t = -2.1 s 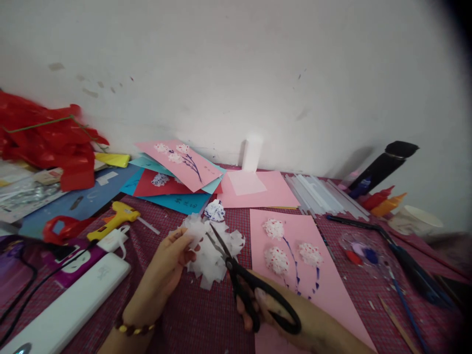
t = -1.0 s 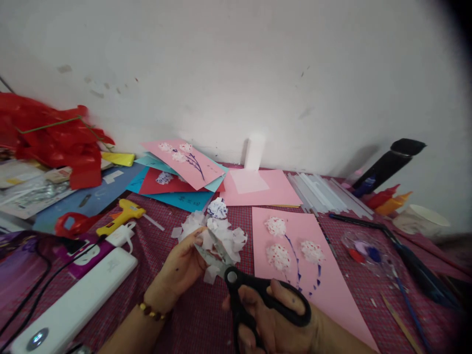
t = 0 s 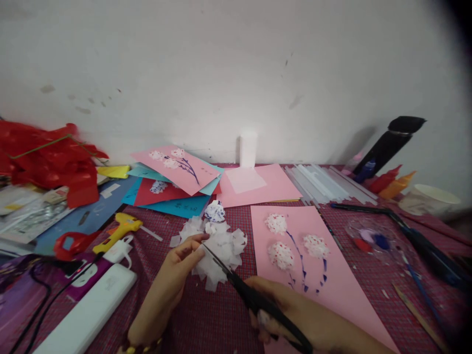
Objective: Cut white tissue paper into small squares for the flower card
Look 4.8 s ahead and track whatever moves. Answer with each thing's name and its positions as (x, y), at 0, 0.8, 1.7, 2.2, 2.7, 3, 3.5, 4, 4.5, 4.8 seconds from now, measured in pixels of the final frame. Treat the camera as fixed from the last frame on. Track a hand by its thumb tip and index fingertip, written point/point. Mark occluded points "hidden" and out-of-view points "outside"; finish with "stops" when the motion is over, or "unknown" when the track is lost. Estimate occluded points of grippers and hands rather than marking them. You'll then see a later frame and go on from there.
black-handled scissors: (251, 296) (246, 290) (301, 233) (284, 261) (268, 288) (269, 281) (271, 270) (269, 277) (264, 281) (268, 269)
small white tissue strip: (204, 248) (204, 250) (237, 243) (209, 232) (207, 242) (206, 244) (202, 249) (208, 238) (211, 249) (210, 247)
left hand: (207, 249)/(203, 260) (206, 254)/(203, 229) (244, 247)/(240, 247) (209, 235)/(203, 229) (209, 238)/(215, 222) (208, 242)/(211, 226) (208, 242)/(204, 237) (211, 244)/(206, 248) (217, 250)/(217, 245) (217, 247)/(218, 232)
right hand: (258, 323)/(243, 308) (263, 285)/(239, 306) (311, 236)/(286, 243) (297, 271)/(284, 280) (278, 316)/(259, 300) (274, 306)/(262, 291) (283, 284)/(275, 291) (287, 288)/(274, 300) (280, 294)/(269, 301) (275, 278)/(271, 285)

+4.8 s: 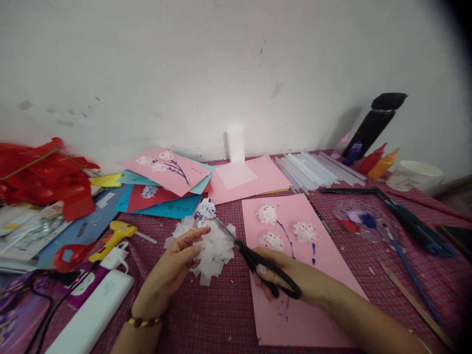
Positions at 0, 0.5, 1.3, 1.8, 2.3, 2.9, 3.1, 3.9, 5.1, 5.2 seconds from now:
black-handled scissors: (253, 260) (252, 271) (246, 276) (249, 270) (248, 274) (249, 267) (248, 268) (249, 267) (249, 270) (252, 269)
small white tissue strip: (199, 245) (195, 238) (204, 250) (195, 238) (198, 241) (200, 232) (198, 235) (194, 239) (189, 249) (188, 257)
left hand: (205, 244)/(207, 230) (199, 244)/(198, 221) (210, 255)/(214, 225) (199, 246)/(199, 224) (199, 236)/(200, 233) (192, 233)/(195, 232) (196, 233)/(191, 234) (194, 238)/(192, 240) (192, 238)/(193, 245) (193, 242)/(192, 254)
right hand: (256, 267)/(257, 274) (256, 290)/(252, 284) (249, 293)/(248, 288) (255, 286)/(254, 287) (256, 286)/(257, 291) (256, 275)/(256, 285) (256, 277)/(256, 285) (261, 274)/(253, 286) (266, 276)/(250, 288) (269, 266)/(245, 284)

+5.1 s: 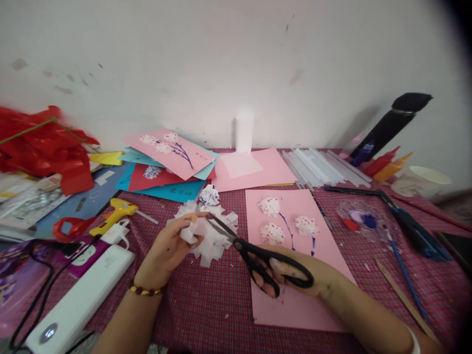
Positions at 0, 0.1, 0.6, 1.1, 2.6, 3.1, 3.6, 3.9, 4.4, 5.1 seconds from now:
small white tissue strip: (193, 231) (192, 238) (197, 230) (206, 230) (204, 229) (203, 233) (204, 231) (206, 232) (203, 228) (210, 230)
left hand: (197, 221)/(198, 228) (198, 224)/(197, 236) (205, 218)/(206, 224) (209, 223)/(211, 229) (206, 233)/(207, 229) (203, 239)/(207, 234) (205, 237)/(208, 236) (206, 239)/(210, 239) (206, 231)/(201, 237) (213, 233)/(212, 227)
right hand: (273, 262)/(252, 272) (276, 253)/(248, 268) (276, 245)/(250, 264) (259, 282)/(248, 267) (261, 274)/(251, 267) (254, 288)/(241, 261) (252, 280)/(242, 262) (253, 282)/(242, 261) (251, 276)/(244, 260) (254, 283)/(243, 265)

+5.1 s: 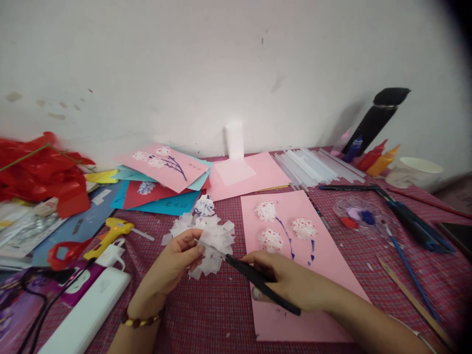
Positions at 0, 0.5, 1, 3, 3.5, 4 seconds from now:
black-handled scissors: (248, 272) (250, 270) (251, 264) (270, 214) (279, 216) (307, 211)
left hand: (208, 247)/(207, 239) (204, 243)/(206, 228) (198, 240)/(200, 222) (184, 211)/(182, 206) (208, 217)/(210, 219) (217, 207)/(221, 211)
right hand: (251, 297)/(240, 278) (252, 294)/(244, 277) (270, 265)/(249, 282) (278, 232)/(269, 210) (290, 228)/(279, 206) (321, 213)/(309, 205)

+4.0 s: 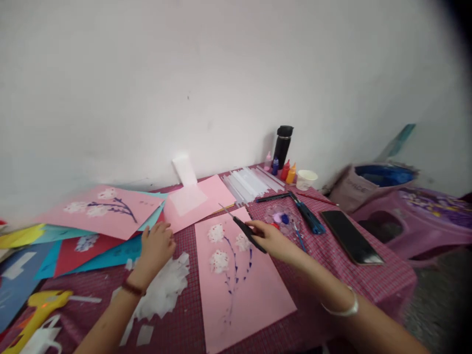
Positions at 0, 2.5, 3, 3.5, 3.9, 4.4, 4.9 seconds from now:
black-handled scissors: (244, 228) (228, 201) stops
white tissue sheet: (188, 199) (187, 261) outside outside outside outside outside
left hand: (169, 246)/(174, 248) (188, 299)/(195, 293) outside outside outside outside outside
right hand: (247, 231)/(241, 226) (236, 252)/(211, 279) outside outside outside outside outside

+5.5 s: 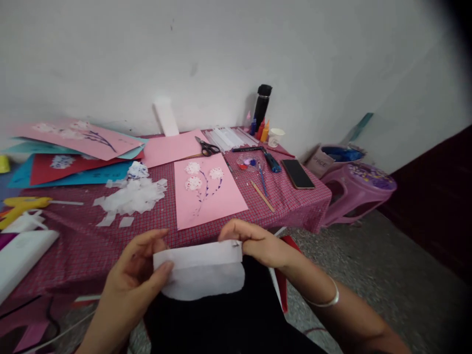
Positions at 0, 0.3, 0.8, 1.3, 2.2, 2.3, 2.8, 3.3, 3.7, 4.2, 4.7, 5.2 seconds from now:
black-handled scissors: (206, 148) (206, 148) (206, 148) (206, 148) (206, 148) (206, 148) (206, 148) (206, 148) (206, 148) (204, 146) (231, 149) (247, 195)
white tissue sheet: (200, 269) (192, 265) (203, 263) (210, 261) (174, 226) (172, 228) (176, 240) (171, 225) (178, 219) (177, 219) (188, 214) (188, 213)
left hand: (178, 257)/(165, 233) (169, 253)/(156, 230) (179, 253)/(187, 232) (193, 256)/(193, 264) (140, 240)/(180, 216) (144, 237)/(176, 215) (171, 233)/(178, 225) (168, 239)/(171, 218) (189, 225)/(191, 211) (184, 228)/(191, 222) (187, 197)/(193, 201) (194, 202)/(204, 195)
right hand: (243, 254)/(223, 242) (236, 243)/(212, 229) (219, 243)/(225, 244) (226, 241)/(229, 240) (195, 222)/(197, 217) (194, 224)/(195, 217) (192, 233)/(191, 223) (185, 223)/(185, 222) (208, 184)/(205, 182) (206, 152)/(207, 147) (232, 162)/(228, 146) (252, 200)/(238, 196)

